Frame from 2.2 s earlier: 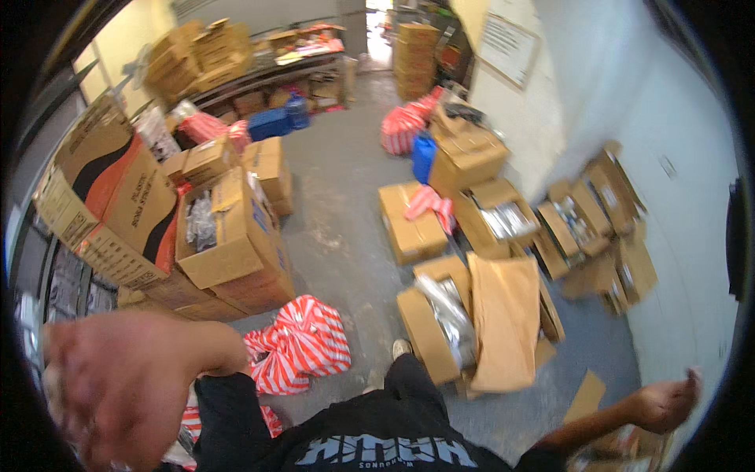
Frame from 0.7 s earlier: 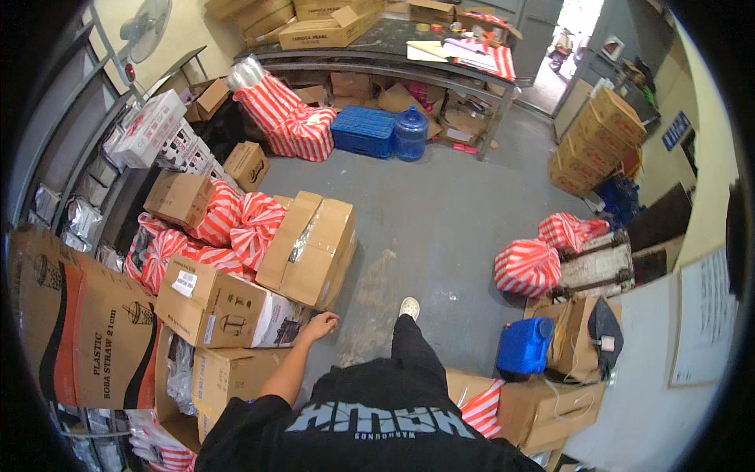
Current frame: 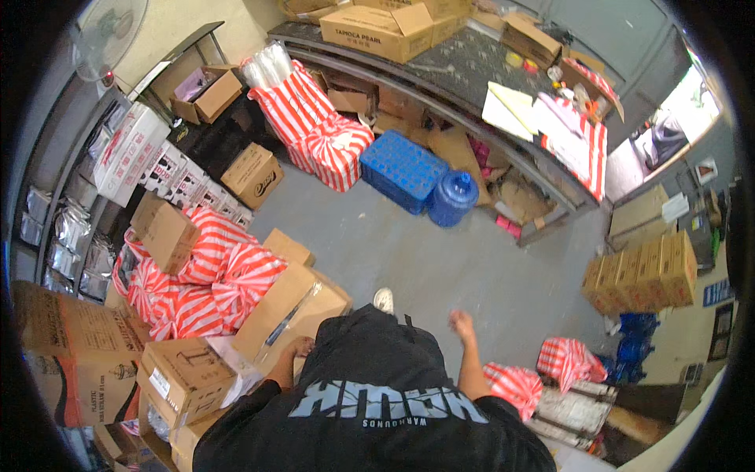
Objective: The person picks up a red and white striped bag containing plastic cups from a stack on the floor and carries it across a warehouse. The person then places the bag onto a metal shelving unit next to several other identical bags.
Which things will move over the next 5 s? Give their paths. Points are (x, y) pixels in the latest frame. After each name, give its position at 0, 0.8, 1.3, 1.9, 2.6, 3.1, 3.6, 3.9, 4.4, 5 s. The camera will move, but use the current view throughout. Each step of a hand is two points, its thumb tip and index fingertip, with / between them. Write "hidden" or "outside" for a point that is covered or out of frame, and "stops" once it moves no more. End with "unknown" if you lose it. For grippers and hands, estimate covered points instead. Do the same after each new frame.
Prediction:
red and white striped bag of plastic cups: (289, 104) (289, 104) (289, 104) (288, 92) (293, 97) (297, 99) (316, 89) (338, 119) (333, 124) (322, 105)
left hand: (319, 341)/(317, 346) (324, 249)/(323, 257) (296, 175)/(300, 179) (262, 90)/(259, 96) (264, 98)/(267, 101) (262, 97)/(268, 100) (266, 75)/(271, 75) (289, 107)/(292, 109) (294, 73)/(288, 72) (284, 72)/(291, 61)
right hand: (456, 314)/(453, 316) (459, 171)/(458, 174) (400, 147)/(398, 150) (331, 89)/(332, 94) (306, 62)/(308, 61) (325, 60)/(323, 62) (353, 48)/(352, 52) (371, 84)/(369, 86) (376, 95)/(376, 100) (374, 91)/(375, 99)

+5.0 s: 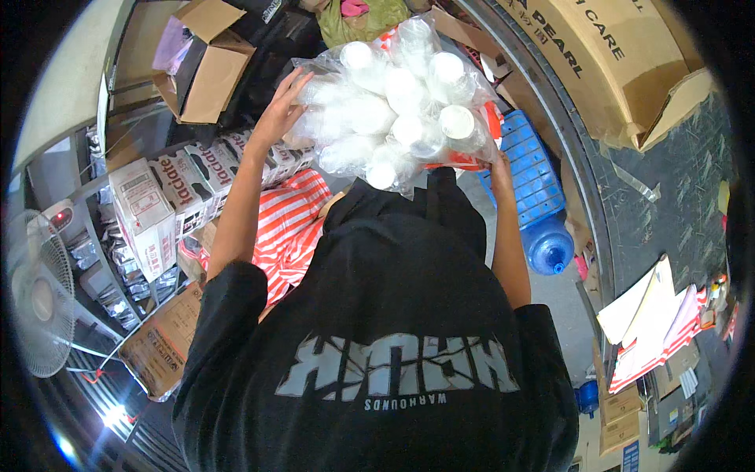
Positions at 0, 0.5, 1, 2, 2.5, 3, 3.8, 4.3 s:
left hand: (305, 107)/(314, 76) (322, 118)/(329, 88) (331, 164)/(346, 118) (325, 150)/(344, 103) (387, 174)/(422, 129) (443, 115)/(410, 61) (459, 57)/(442, 20) (364, 58)/(360, 31)

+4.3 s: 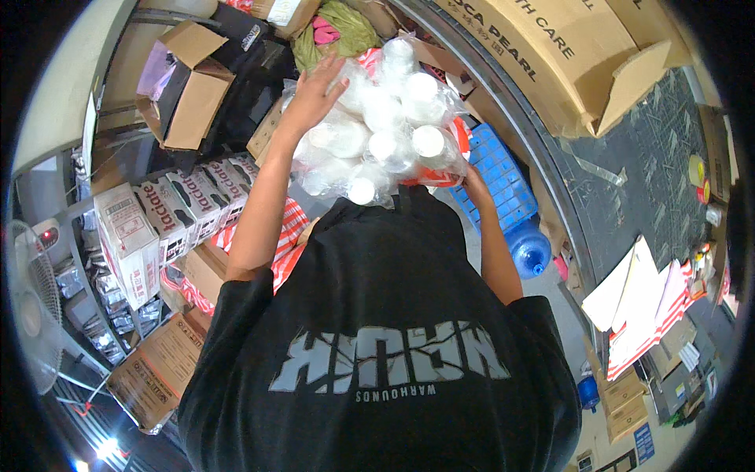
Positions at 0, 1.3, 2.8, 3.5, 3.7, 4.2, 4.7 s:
left hand: (340, 83)/(336, 58) (307, 176)/(310, 151) (326, 101)/(326, 76) (329, 75)/(329, 51) (330, 78)/(330, 53) (328, 83)/(327, 58) (317, 108)/(323, 66)
right hand: (463, 156)/(451, 167) (464, 159)/(452, 161) (465, 160)/(457, 166) (471, 147)/(464, 154) stops

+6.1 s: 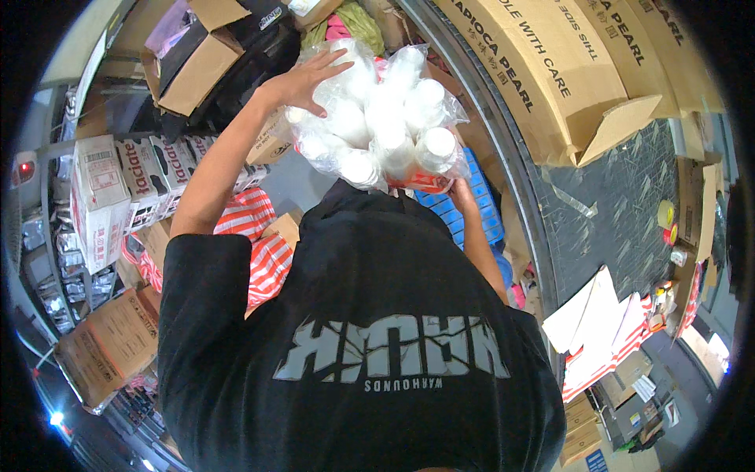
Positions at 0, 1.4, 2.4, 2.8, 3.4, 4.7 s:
red and white striped bag of plastic cups: (377, 118) (374, 121) (371, 121) (373, 123) (374, 122) (366, 168)
left hand: (319, 107)/(354, 64) (298, 123)/(325, 90) (297, 129)/(317, 104) (295, 132)/(315, 107) (295, 133)/(314, 107) (298, 154)/(303, 153)
right hand: (454, 170)/(442, 170) (453, 168)/(440, 169) (454, 168)/(442, 170) (451, 169)/(439, 171) (451, 170)/(439, 172) (440, 195)/(435, 194)

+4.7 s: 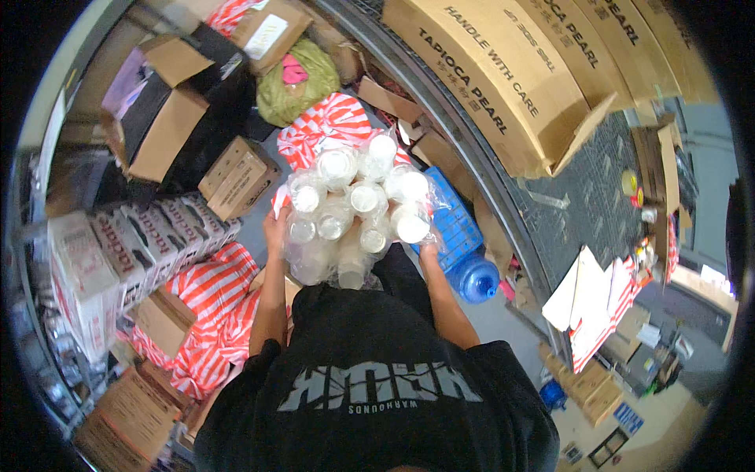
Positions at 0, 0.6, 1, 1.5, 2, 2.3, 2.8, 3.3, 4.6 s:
red and white striped bag of plastic cups: (352, 210) (358, 323) (392, 380) (426, 418) (373, 433) (341, 462) outside outside outside
left hand: (284, 209)/(287, 206) (350, 370)/(349, 366) (420, 410)/(419, 404) (462, 420)/(461, 414) (407, 441)/(413, 437) outside/(376, 471) outside outside outside
right hand: (424, 221)/(419, 221) (382, 264)/(383, 268) (363, 344)/(368, 338) (387, 415)/(389, 404) (340, 420)/(346, 412) (310, 447)/(314, 443) (270, 463)/(273, 460) (246, 463)/(250, 461) (205, 469)/(209, 469)

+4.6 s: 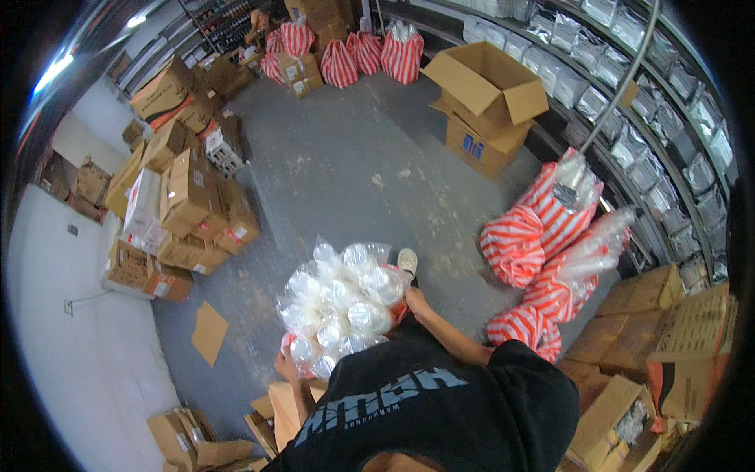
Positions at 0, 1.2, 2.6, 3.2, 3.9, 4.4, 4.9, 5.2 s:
red and white striped bag of plastic cups: (340, 307) (312, 111) (371, 53) (380, 59) (388, 62) stops
left hand: (287, 347)/(289, 350) (266, 112)/(266, 120) (350, 46)/(350, 50) (364, 45)/(363, 48) (361, 43)/(360, 46) (350, 61)/(351, 64) (358, 52)/(358, 52) (355, 64)/(355, 67)
right hand: (404, 283)/(398, 293) (355, 92)/(349, 99) (381, 40)/(379, 43) (394, 57)/(393, 59) (399, 64)/(402, 66) (341, 86)/(338, 88) (312, 92)/(313, 94) (299, 118)/(299, 120)

